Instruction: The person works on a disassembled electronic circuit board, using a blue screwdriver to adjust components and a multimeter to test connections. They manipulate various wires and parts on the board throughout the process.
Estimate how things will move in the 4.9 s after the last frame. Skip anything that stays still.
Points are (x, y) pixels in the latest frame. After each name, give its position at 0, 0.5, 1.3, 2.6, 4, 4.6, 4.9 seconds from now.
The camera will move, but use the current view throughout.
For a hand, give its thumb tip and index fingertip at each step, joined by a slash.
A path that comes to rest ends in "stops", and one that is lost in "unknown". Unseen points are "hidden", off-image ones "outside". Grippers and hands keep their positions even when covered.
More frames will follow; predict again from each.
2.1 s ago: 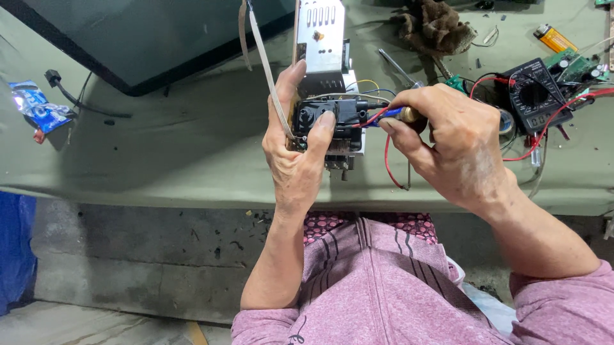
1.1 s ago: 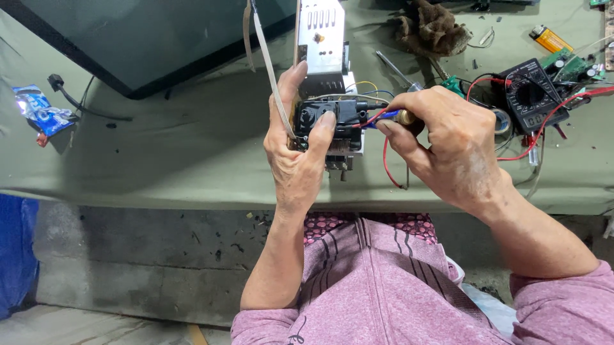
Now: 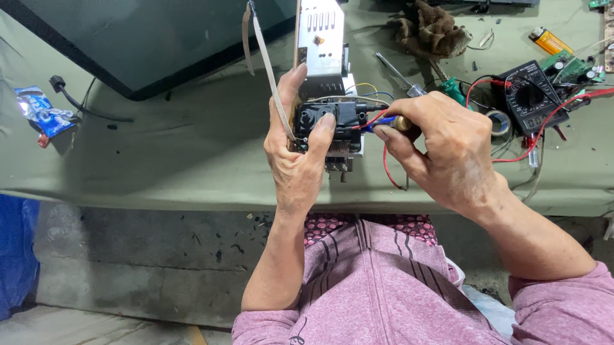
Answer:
right hand: (380, 125)/(382, 113) (378, 127)/(379, 116) (385, 122)/(386, 113) (385, 126)/(389, 117) (376, 139)/(379, 119) (400, 127)/(399, 111) (398, 132)/(398, 118)

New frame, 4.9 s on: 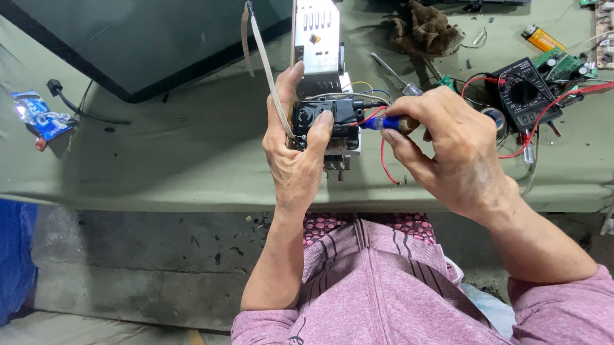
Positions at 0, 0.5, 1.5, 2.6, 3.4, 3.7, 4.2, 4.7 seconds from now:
blue screwdriver: (376, 124) (373, 129) (367, 132) (371, 131) (369, 130) (370, 130) (370, 135) (368, 135)
right hand: (389, 127)/(389, 113) (384, 132)/(387, 119) (389, 134)/(376, 127) (386, 130)/(376, 120) (384, 138)/(372, 123) (384, 133)/(377, 119) (381, 137)/(377, 124) (385, 138)/(374, 128)

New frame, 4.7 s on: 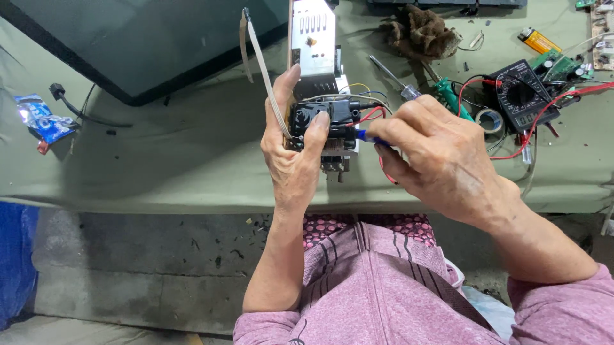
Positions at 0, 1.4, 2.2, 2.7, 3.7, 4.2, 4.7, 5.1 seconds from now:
right hand: (380, 139)/(370, 129) (381, 151)/(366, 135) (392, 162)/(371, 141) (390, 153)/(379, 130) (372, 139)/(381, 127) (368, 144)/(372, 123) (379, 127)/(385, 114) (374, 140)/(374, 120)

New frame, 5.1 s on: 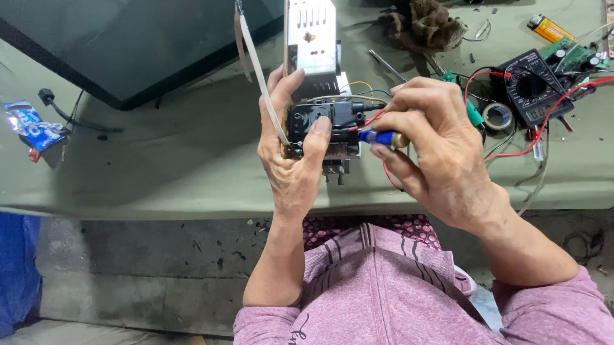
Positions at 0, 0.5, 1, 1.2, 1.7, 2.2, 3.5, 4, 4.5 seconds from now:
brown circuit board with heat sinks and wires: (318, 89) (316, 88) (317, 90) (312, 88) (304, 86) (299, 71) (313, 84) (330, 97) (337, 122)
blue screwdriver: (370, 137) (374, 141) (370, 134) (396, 132) (469, 77) (421, 17) outside hidden hidden
left hand: (321, 120)/(299, 75) (315, 118)/(294, 75) (317, 118)/(295, 75) (312, 119)/(289, 76) (289, 122)/(265, 77) (271, 131)/(235, 72) (216, 156)/(216, 105) (212, 158)/(230, 144) (222, 164)/(249, 141)
right hand: (375, 144)/(375, 121) (374, 151)/(380, 127) (382, 140)/(377, 121) (412, 136)/(413, 111) (526, 60)/(504, 54) (436, 50)/(428, 38) (384, 7)/outside unknown

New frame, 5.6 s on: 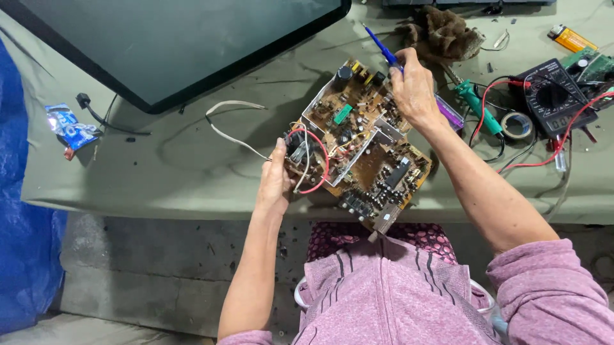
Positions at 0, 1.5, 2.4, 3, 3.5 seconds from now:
brown circuit board with heat sinks and wires: (360, 146) (355, 152) (315, 173) (280, 141) (298, 122)
blue screwdriver: (388, 55) (336, 152) (314, 80) (339, 81) (376, 81)
left hand: (283, 141)/(301, 147) (272, 150)/(281, 140) (377, 258)/(305, 202) (332, 232)/(290, 188) (295, 166)/(266, 196)
right hand: (395, 68)/(395, 61) (348, 149)/(347, 143) (322, 119)/(320, 121) (317, 107)/(317, 114) (353, 98)/(345, 100)

